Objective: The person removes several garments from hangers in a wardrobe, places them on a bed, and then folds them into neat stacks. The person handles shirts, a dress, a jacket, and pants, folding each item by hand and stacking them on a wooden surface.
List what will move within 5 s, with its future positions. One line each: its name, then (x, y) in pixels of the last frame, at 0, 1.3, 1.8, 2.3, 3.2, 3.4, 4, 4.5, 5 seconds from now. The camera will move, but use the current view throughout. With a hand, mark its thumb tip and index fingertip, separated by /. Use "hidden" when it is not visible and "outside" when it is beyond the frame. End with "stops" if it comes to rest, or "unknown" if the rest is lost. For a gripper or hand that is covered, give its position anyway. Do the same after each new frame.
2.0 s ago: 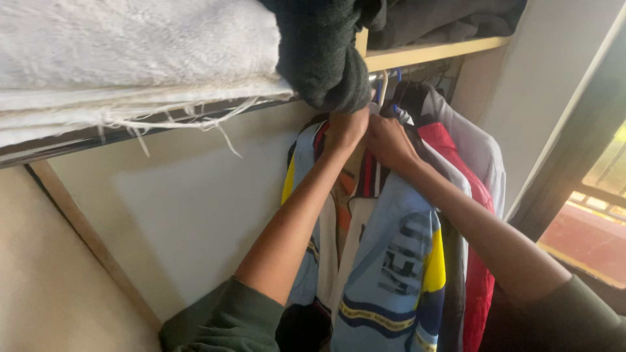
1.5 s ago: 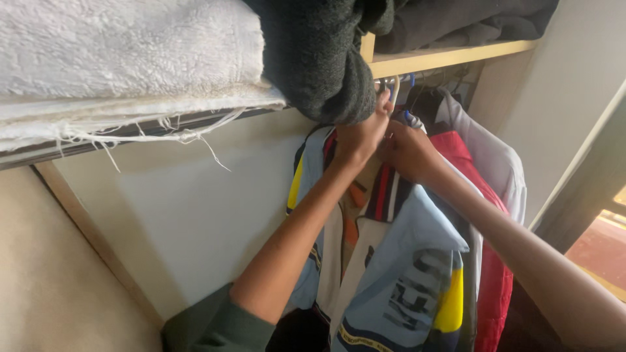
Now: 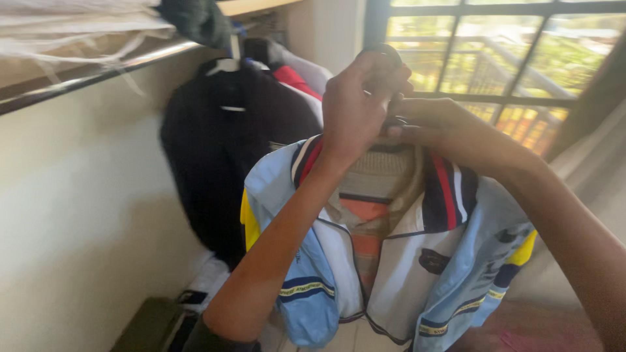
light blue jacket with striped sweater on hanger: (381, 249) outside outside outside outside outside outside stops
left hand: (406, 72)/(398, 67) (604, 305)/(577, 261) (537, 336)/(539, 284) outside outside outside outside (502, 271)/(484, 243) (309, 202)/(289, 180)
right hand: (396, 136)/(391, 127) outside outside outside outside outside outside (512, 263)/(516, 249) (340, 180)/(349, 164)

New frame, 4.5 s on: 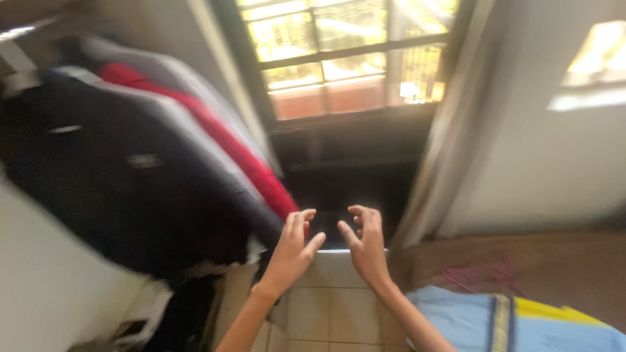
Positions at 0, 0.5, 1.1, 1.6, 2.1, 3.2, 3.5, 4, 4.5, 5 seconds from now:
black security jacket on white hanger: (112, 181) (112, 181) (112, 181) (117, 161) (100, 156) (103, 213) (147, 252) (281, 335) (356, 334) outside
left hand: (323, 235)/(312, 212) (113, 207)/(99, 189) (54, 105)/(79, 110) (42, 81)/(74, 83) (11, 69)/(44, 64) (52, 111)/(88, 80) (127, 116)/(169, 89) (303, 211)/(335, 197) (343, 278)/(360, 271) outside
right hand: (342, 225)/(350, 210) (140, 181)/(151, 164) (108, 108)/(106, 82) (92, 93)/(97, 76) (92, 84)/(99, 69) (126, 99)/(138, 94) (191, 115)/(202, 111) (344, 242)/(366, 237) (358, 325)/(375, 324) outside

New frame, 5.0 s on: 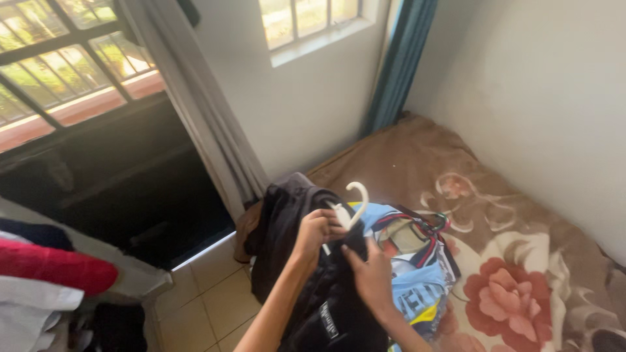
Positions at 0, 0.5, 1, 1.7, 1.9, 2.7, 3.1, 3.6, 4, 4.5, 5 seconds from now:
black security jacket on white hanger: (313, 284) (346, 259) (345, 259) (349, 251) stops
white shirt on blue hanger: (34, 313) (34, 313) (34, 313) (34, 313) (34, 313) (34, 313) (34, 313) outside outside outside outside
left hand: (326, 230)/(337, 216) (406, 209)/(409, 200) (386, 228)/(389, 225) (331, 215)/(335, 204) (272, 214)/(276, 198) outside outside outside outside outside outside
right hand: (344, 247)/(356, 239) (414, 216)/(420, 215) (421, 223)/(431, 220) (364, 202)/(371, 195) (301, 190)/(303, 183) outside outside outside outside outside outside

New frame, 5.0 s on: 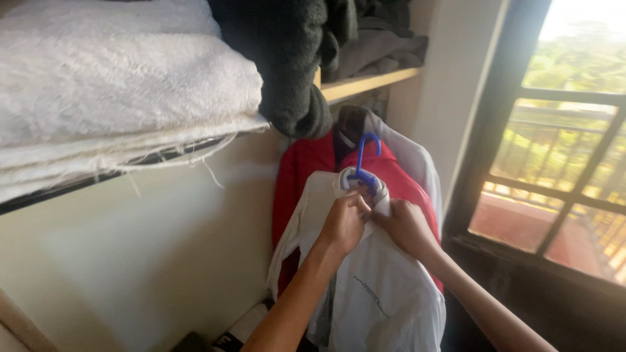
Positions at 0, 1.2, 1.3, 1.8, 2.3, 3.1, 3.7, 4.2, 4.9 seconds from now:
white shirt on blue hanger: (357, 274) outside outside outside outside outside stops
left hand: (363, 205)/(371, 189) outside outside unknown
right hand: (372, 214)/(385, 218) outside outside unknown

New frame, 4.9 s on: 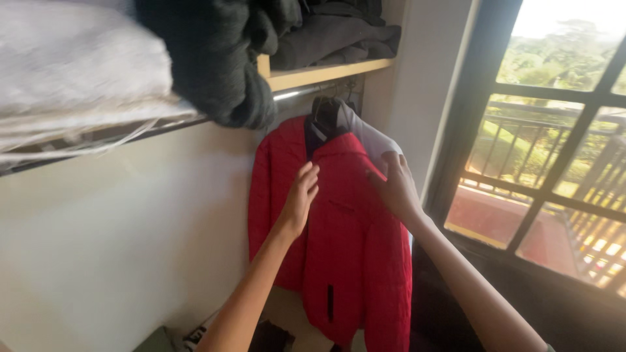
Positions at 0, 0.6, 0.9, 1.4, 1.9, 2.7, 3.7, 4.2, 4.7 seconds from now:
red puffer jacket on hanger: (328, 230) (329, 210) (328, 204) (331, 217) (380, 251) outside outside outside outside
left hand: (311, 170)/(310, 162) (315, 139)/(318, 130) (316, 138)/(319, 123) (330, 156)/(340, 137) (382, 180)/(409, 152) outside unknown
right hand: (369, 172)/(384, 154) (341, 168)/(351, 162) (344, 160)/(350, 147) (361, 186)/(370, 185) (431, 234)/(442, 228) outside unknown

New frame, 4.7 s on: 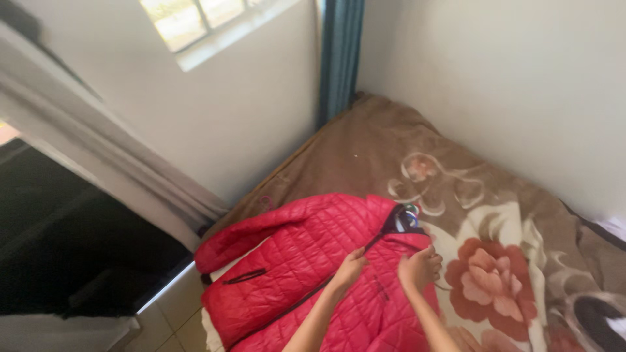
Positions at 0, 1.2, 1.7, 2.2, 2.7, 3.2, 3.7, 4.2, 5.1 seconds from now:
red puffer jacket on hanger: (313, 279) hidden hidden hidden hidden hidden hidden hidden outside
right hand: (404, 254)/(433, 248) outside unknown

